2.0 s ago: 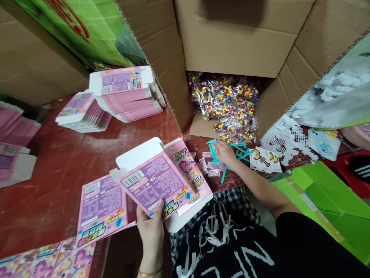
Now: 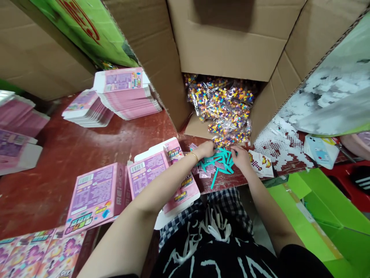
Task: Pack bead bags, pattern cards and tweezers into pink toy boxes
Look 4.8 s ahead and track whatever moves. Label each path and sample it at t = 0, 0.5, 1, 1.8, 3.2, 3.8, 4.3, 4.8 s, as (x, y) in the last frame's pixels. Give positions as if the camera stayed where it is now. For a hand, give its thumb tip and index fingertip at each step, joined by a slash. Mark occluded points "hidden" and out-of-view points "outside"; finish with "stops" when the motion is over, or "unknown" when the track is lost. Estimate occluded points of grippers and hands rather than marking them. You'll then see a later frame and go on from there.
green cardboard carton: (321, 222) (321, 222) (321, 222) (321, 222) (321, 222) (334, 217) (332, 218) (325, 214)
pile of bead bags: (223, 108) (219, 113) (215, 114) (216, 116) (215, 117) (215, 117) (215, 117) hidden
left hand: (215, 150)/(215, 150) (203, 113)/(210, 93) (200, 131)/(196, 115) (219, 143)/(223, 135) unknown
right hand: (233, 150)/(229, 148) (217, 109)/(231, 90) (207, 123)/(205, 110) (235, 135)/(228, 131) (245, 219)/(240, 214) (304, 224)/(307, 218) (292, 213)/(293, 217) unknown

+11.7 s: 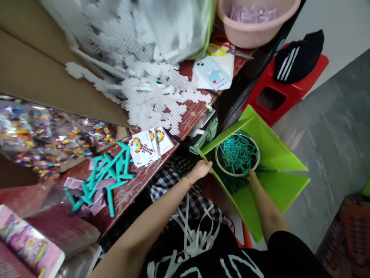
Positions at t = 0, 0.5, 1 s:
metal bowl: hidden (254, 178) (193, 219)
green cardboard carton: (254, 170) (234, 186) outside
large heap of teal tweezers: hidden (248, 177) (186, 214)
left hand: (211, 163)/(211, 172) (202, 171)/(202, 181) (97, 254)/(141, 202)

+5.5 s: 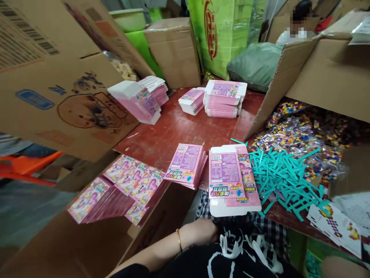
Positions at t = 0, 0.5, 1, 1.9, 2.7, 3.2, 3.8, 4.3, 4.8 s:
pink toy box: (224, 173) (227, 178) (266, 262) hidden (234, 168) stops
green cardboard carton: (315, 259) (315, 259) (315, 259) (315, 259) (315, 259) (315, 259) (315, 259) (315, 259) outside
bag of colourful beads: hidden hidden hidden hidden (310, 131) (258, 207) (248, 186) (261, 200) (253, 194)
teal tweezers: hidden hidden hidden (289, 178) (325, 132) (265, 186) (272, 187) (278, 187) (268, 181)
left hand: (216, 238)/(212, 241) (208, 186)/(202, 170) (231, 270)/(232, 235) unknown

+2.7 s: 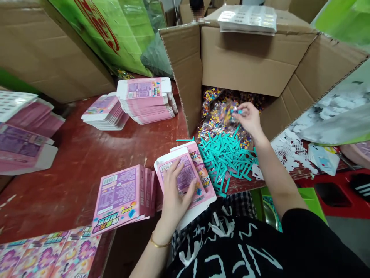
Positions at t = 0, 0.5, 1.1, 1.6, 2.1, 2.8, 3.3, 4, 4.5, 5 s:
green cardboard carton: (292, 208) (292, 208) (292, 208) (292, 208) (305, 229) (308, 232) (294, 221) stops
bag of colourful beads: (230, 114) (210, 203) (197, 188) (212, 193) (204, 192) (201, 195) (205, 194) (207, 191) (207, 192) (213, 187)
pattern card: hidden hidden hidden hidden hidden hidden (267, 165) (272, 162) (282, 146) (304, 142)
teal tweezers: (238, 112) (211, 178) (217, 176) (222, 173) (214, 172) (209, 174) (214, 175) (215, 173) (216, 174) (214, 164)
left hand: (194, 181)/(185, 166) (209, 188)/(209, 181) (199, 187)/(197, 180) (217, 196)/(218, 190) (212, 198)/(206, 185) (207, 198)/(202, 188) (212, 197)/(209, 191) (214, 193)/(210, 185) (215, 193)/(213, 188) (211, 180)/(215, 177)
right hand: (229, 113)/(233, 110) (218, 146)/(217, 138) (231, 150)/(225, 144) (243, 161)/(240, 159) (280, 176)/(280, 176) (304, 183)/(298, 187) (262, 164)/(269, 159) (272, 162)/(280, 164) (281, 146)/(287, 151) (297, 139)/(297, 143)

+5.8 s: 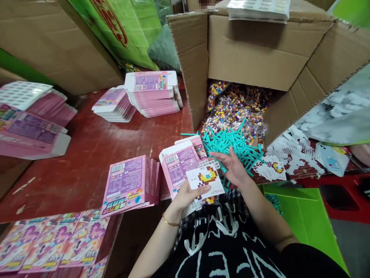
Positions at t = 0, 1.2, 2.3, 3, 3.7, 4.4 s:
pink toy box: (181, 168) (188, 173) (191, 176) (183, 166) (181, 173) (187, 173)
pattern card: (206, 180) (184, 129) hidden hidden hidden hidden
teal tweezers: hidden (186, 131) hidden (180, 166) hidden hidden
left hand: (210, 188)/(211, 176) (184, 174)/(161, 164) (178, 204)/(168, 190) (175, 175)/(160, 176) (174, 191)/(167, 184) (180, 194)/(151, 180)
right hand: (217, 155)/(208, 157) (183, 129)/(191, 120) unknown

